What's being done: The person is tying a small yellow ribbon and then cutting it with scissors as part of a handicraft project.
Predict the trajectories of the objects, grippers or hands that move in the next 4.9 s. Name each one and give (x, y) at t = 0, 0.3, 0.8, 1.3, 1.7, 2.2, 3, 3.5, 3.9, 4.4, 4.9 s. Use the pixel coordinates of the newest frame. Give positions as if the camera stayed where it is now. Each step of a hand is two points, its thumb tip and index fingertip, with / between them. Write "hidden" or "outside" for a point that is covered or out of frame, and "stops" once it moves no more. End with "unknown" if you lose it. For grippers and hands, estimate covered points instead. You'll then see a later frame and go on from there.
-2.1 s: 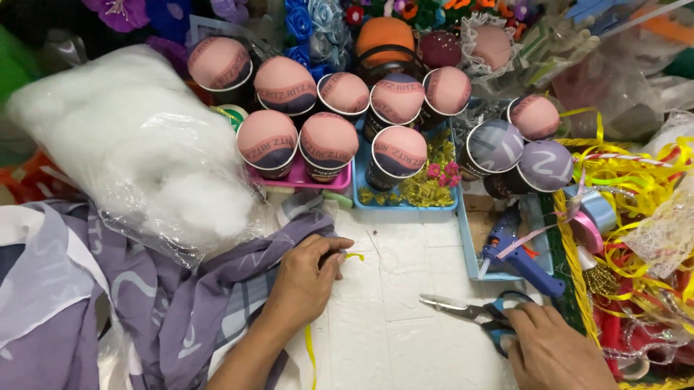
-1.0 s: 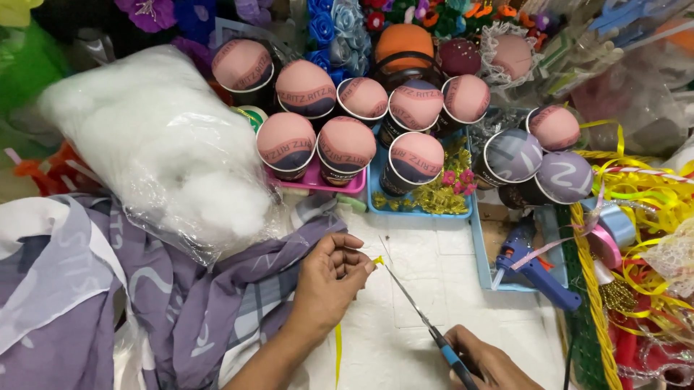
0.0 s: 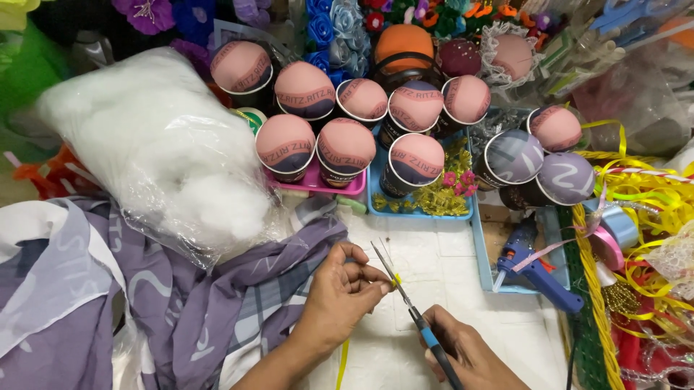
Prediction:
blue-handled scissors: (416, 315) (416, 315) (418, 318) (420, 318) (419, 318) (423, 317) (421, 317) (426, 313) (474, 302) (468, 295) (474, 304)
thin yellow ribbon: (345, 349) (343, 350) (343, 351) (341, 351) (342, 351) (343, 346) (352, 339) (352, 352) (338, 339) (336, 322) (328, 317)
left hand: (387, 285)/(366, 265) (385, 286)/(364, 266) (390, 291)/(366, 272) (384, 290)/(364, 271) (388, 291)/(365, 272) (389, 290)/(365, 269) (398, 298)/(397, 299) (404, 309)/(403, 311) (368, 269)/(378, 258) (346, 238)/(361, 233) (353, 243)/(357, 235)
right hand: (417, 340)/(421, 343) (416, 342)/(428, 343) (418, 349)/(428, 347) (416, 353)/(436, 345) (414, 350)/(437, 347) (423, 347)/(439, 351) (446, 338)/(415, 354) (448, 337)/(412, 357) (488, 334)/(447, 335) (480, 328)/(489, 319) (433, 268)/(431, 259)

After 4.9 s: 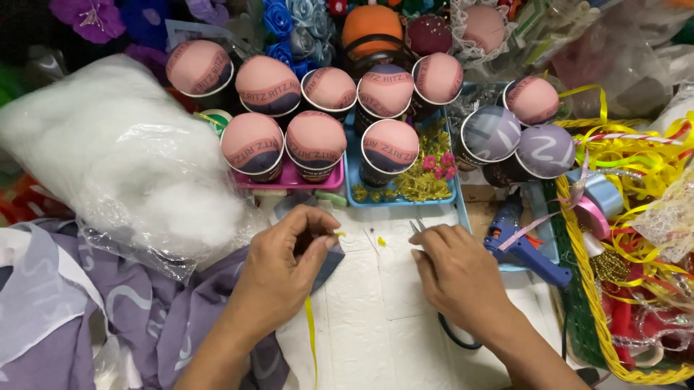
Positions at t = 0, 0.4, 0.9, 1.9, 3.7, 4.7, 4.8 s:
thin yellow ribbon: (310, 316) (288, 335) (286, 338) (302, 277) (292, 261) stops
sewing needle with thread: (370, 241) (370, 241) (400, 227) (556, 159) (316, 249) (361, 242) (362, 243)
left hand: (330, 239)/(334, 231) (323, 268)/(337, 261) (315, 261)/(329, 252) (313, 90)/(336, 86) (310, 251)/(320, 270) (353, 246)/(366, 259) (354, 248)/(366, 258)
right hand: (419, 255)/(417, 247) (377, 244)/(385, 243) (384, 250)/(385, 246) (556, 177)/(552, 175) outside unknown

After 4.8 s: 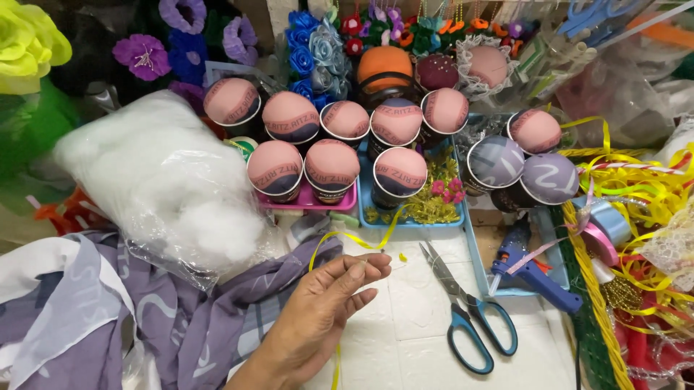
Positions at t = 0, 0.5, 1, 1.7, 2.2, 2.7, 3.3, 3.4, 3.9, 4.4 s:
sewing needle with thread: (371, 263) (378, 280) (385, 282) (418, 302) (427, 292) (427, 295) (419, 295) (420, 294) (414, 298) (408, 289)
left hand: (363, 268)/(374, 277) (375, 283)/(391, 291) (384, 290)/(400, 296) (405, 303)/(409, 281) (423, 293)/(419, 293) (410, 308)/(395, 259) (421, 307)/(425, 305) (416, 318)/(421, 317) (404, 292)/(403, 300) (395, 281)/(398, 292)
right hand: (213, 310)/(196, 268) (405, 310)/(384, 296) (386, 311)/(379, 310) (428, 298)/(423, 308) (439, 292)/(433, 303) (438, 291)/(429, 298) (430, 295)/(421, 294) (428, 290)/(419, 289) (423, 300)/(419, 318) (416, 288)/(419, 306)

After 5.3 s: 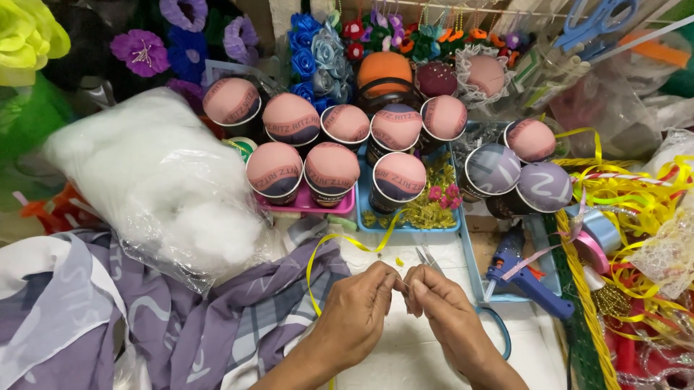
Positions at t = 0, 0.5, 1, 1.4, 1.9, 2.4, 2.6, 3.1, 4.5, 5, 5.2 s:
sewing needle with thread: (402, 284) (403, 288) (401, 283) (419, 274) (414, 280) (402, 299) (401, 293) (396, 282) stops
left hand: (392, 279)/(397, 292) (382, 271)/(388, 284) (375, 263)/(382, 276) (391, 289)/(392, 294) (402, 312)/(405, 314) (393, 282)/(392, 294) (389, 276)/(390, 290) (386, 273)/(389, 287) stops
right hand: (414, 282)/(419, 308) (414, 295)/(417, 306) (418, 293)/(422, 303) (428, 279)/(432, 284) (417, 276)/(411, 279) (406, 302)/(407, 317) (409, 296)/(404, 314) (402, 288)/(409, 303) (409, 273)/(409, 293) (404, 282)/(415, 289) (403, 283)/(409, 281)

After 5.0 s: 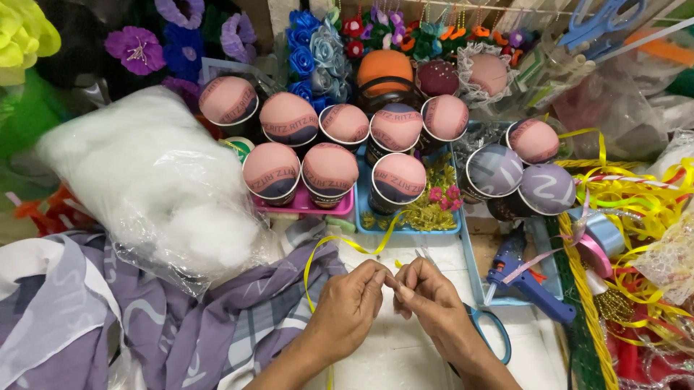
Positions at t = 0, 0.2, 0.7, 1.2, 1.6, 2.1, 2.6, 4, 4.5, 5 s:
sewing needle with thread: (391, 280) (393, 283) (393, 287) (382, 276) (378, 297) hidden hidden (424, 297) (372, 291) hidden
left hand: (382, 274)/(390, 290) (383, 275)/(391, 289) (384, 278)/(387, 290) (375, 269)/(378, 287) (369, 297)/(372, 315) outside outside (418, 300)/(417, 327) (362, 295)/(363, 314) (391, 365)/(397, 321)
right hand: (403, 286)/(415, 293) (403, 287)/(409, 285) (406, 288)/(400, 293) (435, 301)/(429, 311) (452, 313)/(445, 325) (412, 286)/(405, 276) (405, 277)/(396, 270) (496, 239)/(490, 241) unknown

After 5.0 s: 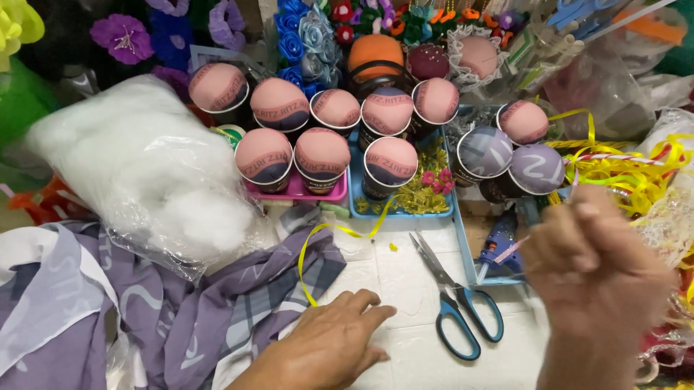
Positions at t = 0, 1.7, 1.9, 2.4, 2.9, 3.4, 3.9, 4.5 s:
thin yellow ribbon: (300, 270) (300, 270) (300, 270) (311, 261) (312, 281) (312, 313) (332, 314) (297, 338)
sewing needle with thread: hidden hidden hidden hidden (381, 264) (420, 252) (461, 239) hidden
tiny yellow ribbon scrap: (394, 247) (394, 247) (394, 247) (399, 246) (403, 246) stops
right hand: (599, 221)/(593, 220) (389, 273)/(389, 275) (387, 276)/(387, 277) (390, 275)/(390, 274) (393, 269)/(390, 265) (420, 246)/(413, 248) (472, 245)/(466, 243) (434, 248)/(433, 251)

